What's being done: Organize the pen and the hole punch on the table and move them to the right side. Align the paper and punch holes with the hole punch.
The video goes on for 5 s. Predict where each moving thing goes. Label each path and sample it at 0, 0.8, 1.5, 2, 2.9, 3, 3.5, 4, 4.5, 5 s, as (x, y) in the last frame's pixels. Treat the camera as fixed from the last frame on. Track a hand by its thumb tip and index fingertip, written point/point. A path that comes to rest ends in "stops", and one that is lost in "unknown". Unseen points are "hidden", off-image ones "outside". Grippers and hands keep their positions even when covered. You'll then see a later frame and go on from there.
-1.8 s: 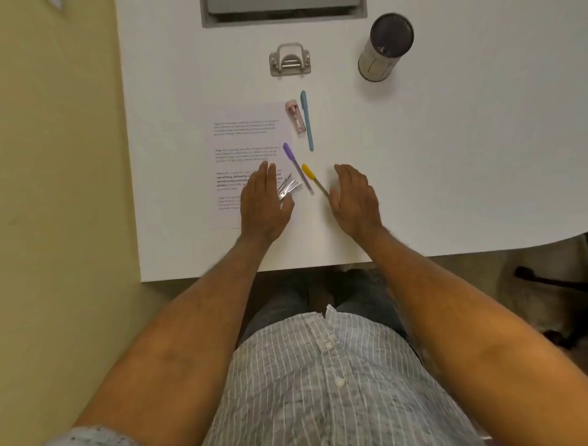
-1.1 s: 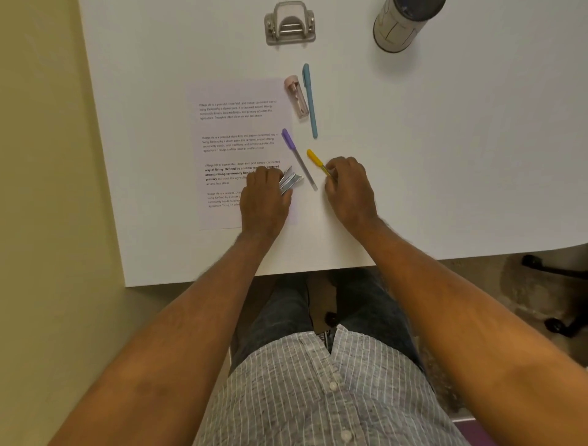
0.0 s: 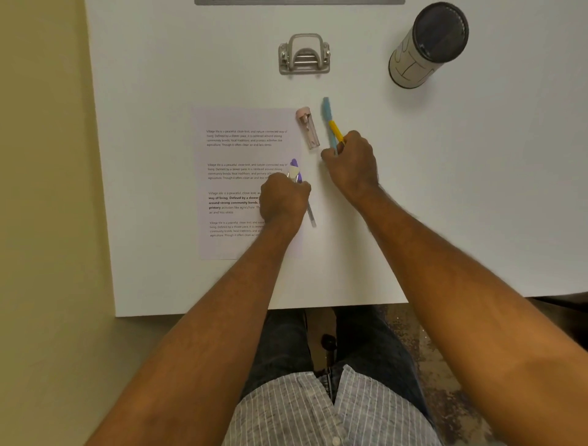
purple pen: (302, 189) (279, 148) (412, 108) (464, 90) (476, 92) (474, 93) (473, 111) stops
yellow pen: (339, 136) (323, 116) (466, 119) (505, 106) (511, 101) (511, 102) (520, 96) (510, 122) stops
light blue pen: (330, 126) (313, 111) (460, 111) (497, 101) (507, 99) (504, 99) (511, 96) (505, 104) stops
pink stapler: (308, 128) (317, 132) (451, 118) (488, 109) (498, 110) (497, 110) (504, 110) (499, 111) stops
grey stapler: (293, 174) (273, 160) (407, 124) (466, 102) (485, 102) (485, 103) (482, 112) stops
left hand: (304, 182)/(293, 188) (281, 159)/(283, 162) (419, 138)/(414, 127) (477, 107)/(462, 105) (496, 108)/(471, 101) (495, 110)/(471, 100) (479, 116)/(458, 105) (350, 141)/(339, 131) (250, 187)/(226, 166) (251, 192)/(216, 167)
right hand: (329, 145)/(341, 147) (302, 130)/(321, 127) (449, 123)/(454, 128) (491, 113)/(500, 115) (498, 117)/(522, 103) (496, 119)/(522, 104) (500, 117)/(526, 99) (384, 137)/(401, 113) (288, 142)/(303, 112) (275, 134)/(294, 108)

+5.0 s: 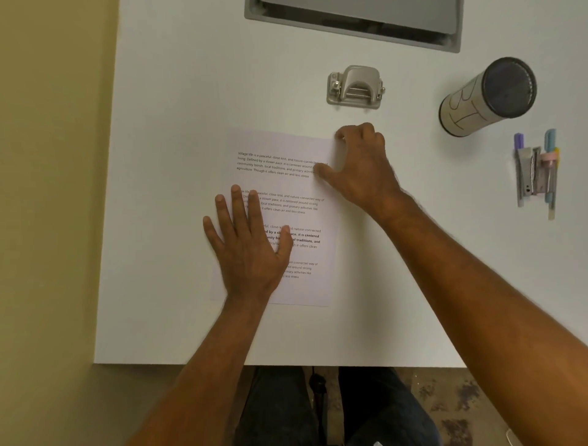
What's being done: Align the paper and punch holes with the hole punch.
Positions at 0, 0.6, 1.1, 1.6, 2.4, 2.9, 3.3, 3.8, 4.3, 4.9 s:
printed paper sheets: (276, 217) (279, 216) (284, 219) (330, 202) (355, 195) (355, 187) (361, 183) (358, 172) (355, 166) (357, 152)
left hand: (279, 226)/(244, 194) (281, 227)/(245, 194) (278, 227)/(241, 194) (256, 213)/(212, 192) (286, 194)/(292, 183) (290, 175)/(296, 167) (270, 150)/(272, 152) (374, 63)/(364, 52) (369, 69)/(369, 67) (368, 68)/(366, 67)
right hand: (317, 167)/(339, 141) (319, 156)/(345, 142) (336, 178)/(331, 170) (391, 201)/(389, 194) (408, 231)/(410, 226) (358, 224)/(361, 215) (357, 218)/(362, 213) (352, 206)/(357, 202) (349, 197)/(352, 195) (346, 183)/(351, 183)

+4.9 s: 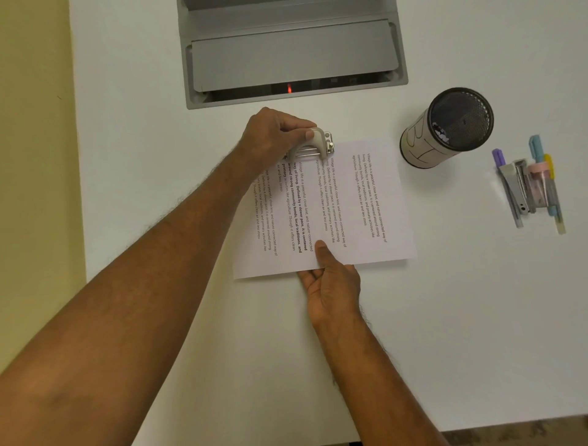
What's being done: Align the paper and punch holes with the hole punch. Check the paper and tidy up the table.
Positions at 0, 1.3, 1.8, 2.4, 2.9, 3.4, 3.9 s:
printed paper sheets: (322, 209) (321, 207) (322, 208) (319, 207) (315, 225) (318, 259) (325, 265)
left hand: (310, 130)/(311, 125) (310, 131)/(308, 126) (310, 130)/(308, 126) (311, 129)/(307, 129) (304, 125)/(296, 125) (269, 184)/(271, 188) (268, 241)/(276, 234)
right hand: (314, 246)/(322, 241) (314, 245)/(323, 240) (315, 245)/(323, 239) (315, 246)/(323, 239) (310, 268)/(317, 260) (344, 294)/(342, 278) (371, 277)/(359, 256)

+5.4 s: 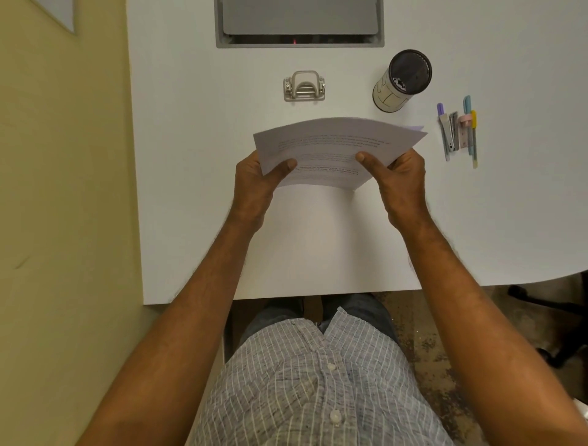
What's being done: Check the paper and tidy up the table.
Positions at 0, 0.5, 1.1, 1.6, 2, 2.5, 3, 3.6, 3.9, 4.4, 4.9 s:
printed paper sheets: (329, 154) (335, 142) (337, 145) (341, 148) (342, 150) (341, 154) (339, 153) (337, 149) (338, 147) (335, 145) (321, 151)
left hand: (291, 161)/(286, 144) (295, 149)/(287, 130) (298, 154)/(293, 135) (302, 159)/(295, 141) (306, 157)/(297, 140) (303, 161)/(295, 145) (299, 162)/(292, 145) (296, 157)/(289, 139) (295, 158)/(291, 140) (292, 153)/(292, 139) (273, 154)/(279, 152)
right hand: (361, 153)/(372, 134) (375, 144)/(387, 126) (373, 147)/(384, 128) (375, 151)/(387, 133) (374, 154)/(385, 136) (372, 156)/(383, 139) (371, 155)/(382, 135) (370, 150)/(380, 129) (371, 151)/(380, 131) (370, 150)/(377, 130) (360, 151)/(363, 140)

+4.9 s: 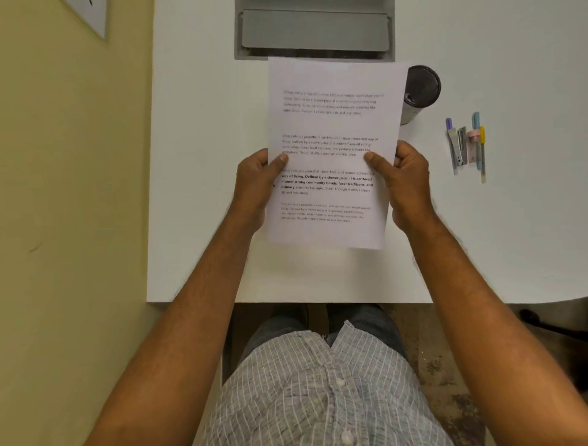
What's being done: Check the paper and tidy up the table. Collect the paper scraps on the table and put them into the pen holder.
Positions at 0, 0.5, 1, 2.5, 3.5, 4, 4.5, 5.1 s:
printed paper sheets: (331, 156) (284, 185) (231, 191) (211, 189) stops
small paper scraps: (320, 190) (320, 190) (320, 190) (320, 190) (320, 190) (333, 188) (323, 184) (319, 188)
left hand: (284, 157)/(290, 155) (231, 186)/(243, 192) (185, 191)/(197, 201) (188, 202)/(170, 186) (308, 162)/(292, 140) (322, 184)/(321, 162) (319, 193)/(307, 169) (302, 202)/(293, 178)
right hand: (369, 158)/(373, 147) (320, 180)/(322, 176) (274, 192)/(269, 188) (253, 193)/(254, 187) (340, 148)/(350, 124) (343, 172)/(335, 150) (333, 175)/(330, 149) (339, 178)/(338, 155)

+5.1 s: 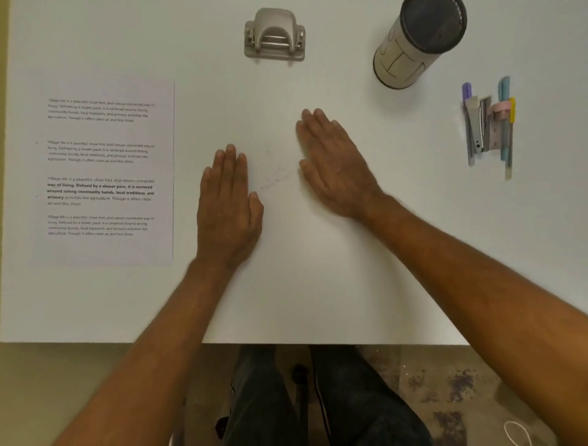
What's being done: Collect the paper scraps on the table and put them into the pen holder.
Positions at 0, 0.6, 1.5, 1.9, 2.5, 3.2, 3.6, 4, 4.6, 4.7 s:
small paper scraps: (275, 175) (268, 186) (272, 234) (278, 223) hidden hidden hidden (281, 287) hidden hidden
left hand: (247, 195)/(234, 157) (236, 224)/(227, 186) (263, 236)/(261, 197) (238, 212)/(234, 174) (246, 220)/(247, 183) (279, 289)/(281, 248) (277, 322)/(286, 283) (260, 295)/(273, 259) (282, 331)/(303, 297) (284, 344)/(305, 310)
right hand: (304, 161)/(304, 125) (270, 150)/(270, 114) (281, 223)/(287, 189) (323, 211)/(332, 177) (259, 275)/(249, 241) (284, 277)/(289, 242) (295, 312)/(297, 279) (335, 369)/(326, 345) (291, 318)/(279, 298) (290, 320)/(277, 302)

